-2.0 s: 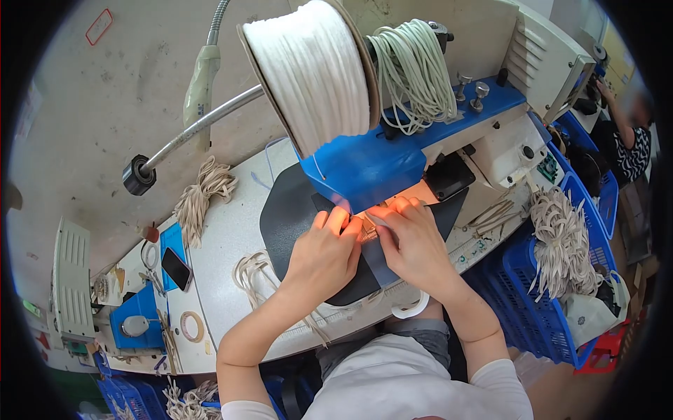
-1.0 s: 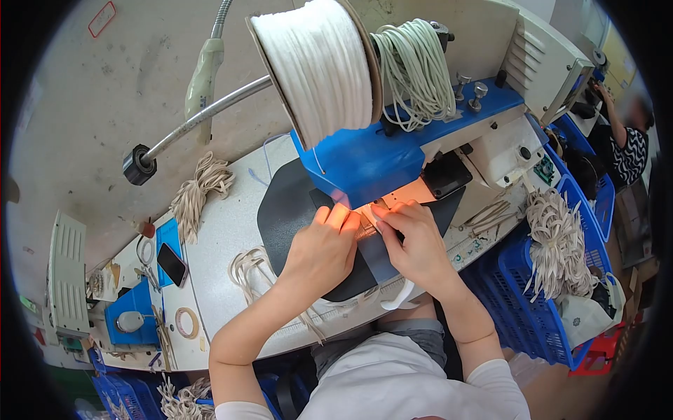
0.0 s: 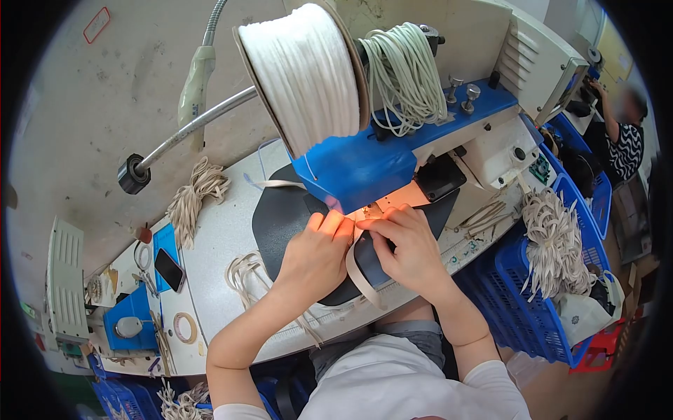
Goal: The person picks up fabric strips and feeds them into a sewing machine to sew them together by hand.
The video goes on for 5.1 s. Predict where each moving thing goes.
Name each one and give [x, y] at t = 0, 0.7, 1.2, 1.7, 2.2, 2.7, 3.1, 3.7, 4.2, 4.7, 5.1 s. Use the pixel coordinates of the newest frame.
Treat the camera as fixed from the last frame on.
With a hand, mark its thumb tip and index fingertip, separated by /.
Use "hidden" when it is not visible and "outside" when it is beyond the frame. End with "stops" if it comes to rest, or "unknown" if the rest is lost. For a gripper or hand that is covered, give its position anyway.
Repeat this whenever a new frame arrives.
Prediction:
cream fabric strip: [352, 257] [351, 242] [360, 219] [283, 188] [361, 217] [353, 216] [343, 224] [328, 235] [313, 247] [286, 334] hidden
left hand: [346, 241]/[346, 226] [339, 243]/[347, 227] [337, 248]/[344, 230] [338, 248]/[346, 226] [338, 248]/[346, 228] [339, 241]/[348, 221] [323, 201]/[327, 190] [306, 178]/[312, 165] [298, 252]/[298, 245] [197, 302]/[197, 297] [290, 288]/[282, 277]
right hand: [374, 235]/[365, 227] [375, 236]/[365, 226] [369, 234]/[368, 218] [373, 230]/[369, 217] [374, 229]/[369, 214] [373, 234]/[362, 216] [372, 237]/[358, 215] [371, 235]/[362, 217] [357, 280]/[364, 279] [376, 340]/[377, 339] [339, 335]/[340, 330]

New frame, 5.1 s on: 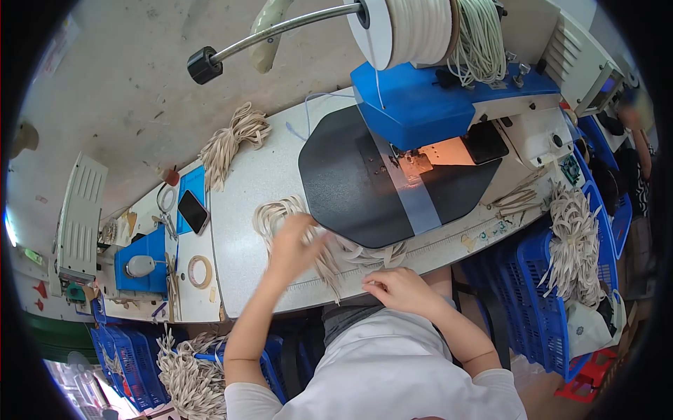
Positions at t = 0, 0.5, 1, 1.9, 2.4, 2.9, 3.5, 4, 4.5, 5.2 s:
cream fabric strip: hidden [392, 283] [457, 283] [455, 259] [419, 256] [422, 252] [435, 235] [403, 219] [402, 203] [400, 192]
left hand: [325, 234]/[318, 222] [380, 296]/[383, 291] [432, 331]/[437, 309] [398, 188]/[398, 173] [397, 186]/[398, 172] [396, 185]/[396, 173] [396, 186]/[397, 171] [396, 185]/[397, 171] [394, 185]/[399, 171] [390, 185]/[398, 169]
right hand: [366, 290]/[367, 286] [386, 265]/[377, 250] [422, 237]/[419, 215] [419, 180]/[415, 160] [420, 177]/[419, 158] [421, 175]/[420, 163] [422, 175]/[421, 165] [421, 179]/[416, 168] [423, 182]/[415, 175] [422, 183]/[416, 174]

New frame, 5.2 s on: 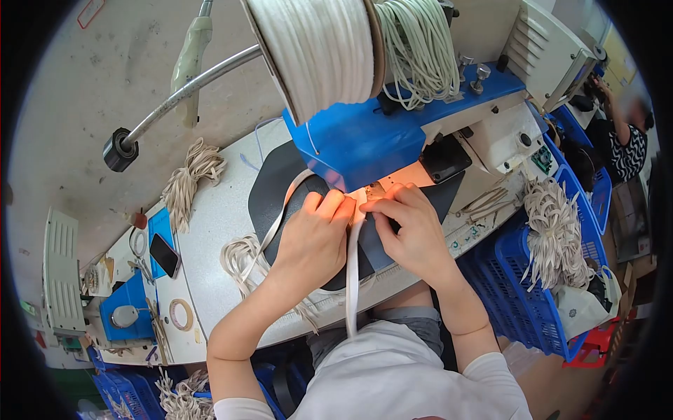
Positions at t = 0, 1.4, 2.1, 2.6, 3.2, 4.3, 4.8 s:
cream fabric strip: [354, 229] [364, 197] [356, 196] [344, 201] [327, 208] [247, 245] hidden
left hand: [343, 223]/[349, 205] [340, 229]/[349, 205] [339, 223]/[348, 201] [323, 168]/[329, 148] [307, 205]/[307, 198] [247, 256]/[245, 233] [306, 268]/[309, 256]
right hand: [378, 216]/[370, 208] [378, 207]/[373, 197] [377, 212]/[368, 195] [375, 218]/[361, 193] [362, 223]/[361, 214] [339, 306]/[342, 299] [357, 278]/[356, 270]

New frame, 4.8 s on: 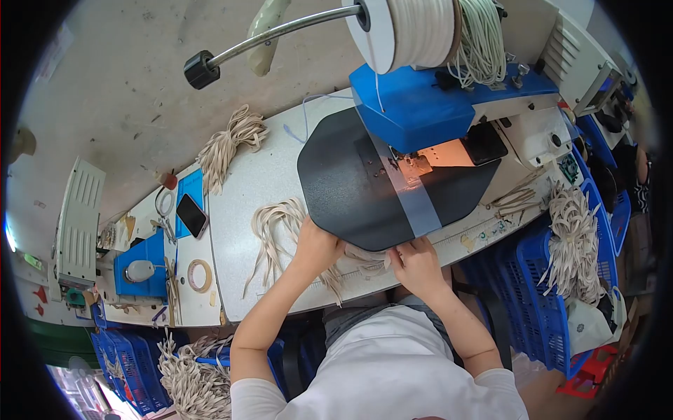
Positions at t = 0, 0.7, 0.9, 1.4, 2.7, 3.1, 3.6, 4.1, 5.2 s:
cream fabric strip: hidden [411, 295] [450, 317] [465, 288] [404, 262] [405, 257] [434, 251] [402, 221] [400, 196]
left hand: [342, 236]/[347, 224] [393, 308]/[399, 304] [414, 351]/[427, 345] [424, 284]/[432, 267] [399, 190]/[399, 172] [399, 191]/[399, 172] [400, 190]/[398, 174] [398, 191]/[398, 174] [392, 191]/[400, 173]
right hand: [390, 251]/[391, 243] [401, 256]/[397, 245] [413, 268]/[408, 256] [437, 226]/[425, 209] [422, 182]/[420, 165] [424, 179]/[421, 168] [425, 179]/[421, 169] [422, 182]/[417, 173] [423, 184]/[416, 174]

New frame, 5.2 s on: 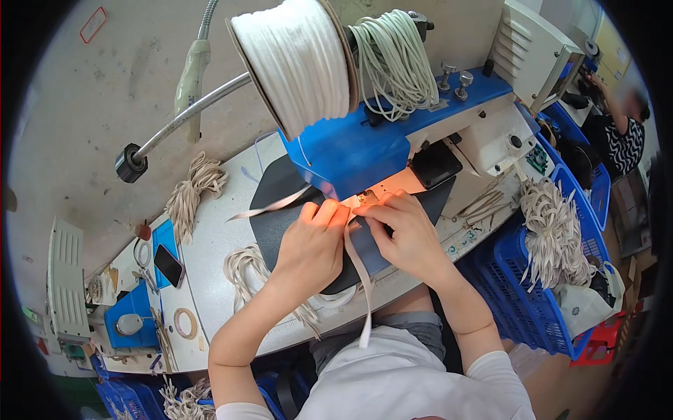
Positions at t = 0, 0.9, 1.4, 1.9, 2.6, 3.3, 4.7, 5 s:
cream fabric strip: [349, 237] [360, 207] [359, 205] [357, 202] hidden hidden hidden hidden
left hand: [340, 234]/[345, 214] [341, 236]/[344, 215] [337, 238]/[347, 209] [337, 237]/[346, 209] [322, 190]/[324, 172] [306, 174]/[308, 161] [268, 270]/[261, 264] [289, 284]/[284, 276]
right hand: [372, 221]/[362, 213] [370, 220]/[366, 201] [373, 215]/[367, 204] [371, 217]/[366, 200] [369, 227]/[357, 205] [369, 223]/[359, 204] [334, 333]/[337, 330] [339, 324]/[330, 316]

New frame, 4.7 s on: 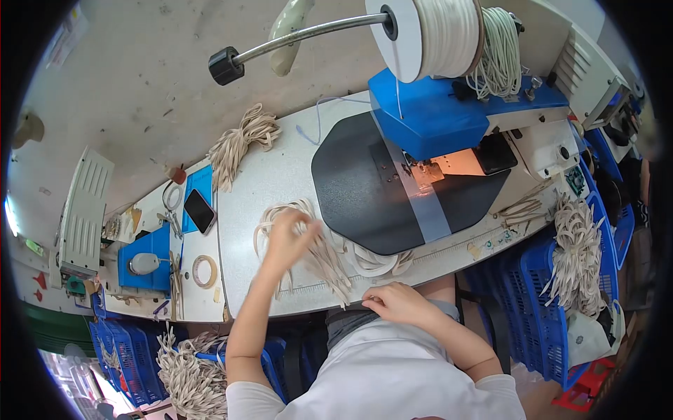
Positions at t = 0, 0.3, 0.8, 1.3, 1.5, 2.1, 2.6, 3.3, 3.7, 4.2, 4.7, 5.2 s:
cream fabric strip: hidden hidden [432, 319] [460, 258] [453, 254] [442, 249] [431, 256] [433, 255] [428, 218] [409, 213] [412, 202] [418, 192]
left hand: [312, 227]/[306, 220] [333, 244]/[332, 234] [416, 364]/[427, 358] [421, 256]/[429, 239] [405, 221]/[411, 201] [409, 198]/[412, 179] [411, 195]/[411, 181] [409, 196]/[407, 184] [409, 197]/[407, 185] [406, 194]/[411, 179] stops
right hand: [365, 303]/[367, 301] [378, 291]/[371, 282] [397, 297]/[396, 279] [447, 230]/[432, 214] [433, 219]/[426, 200] [431, 189]/[430, 170] [435, 187]/[433, 172] [435, 186]/[433, 178] [434, 186]/[432, 175] [433, 190]/[427, 181] stops

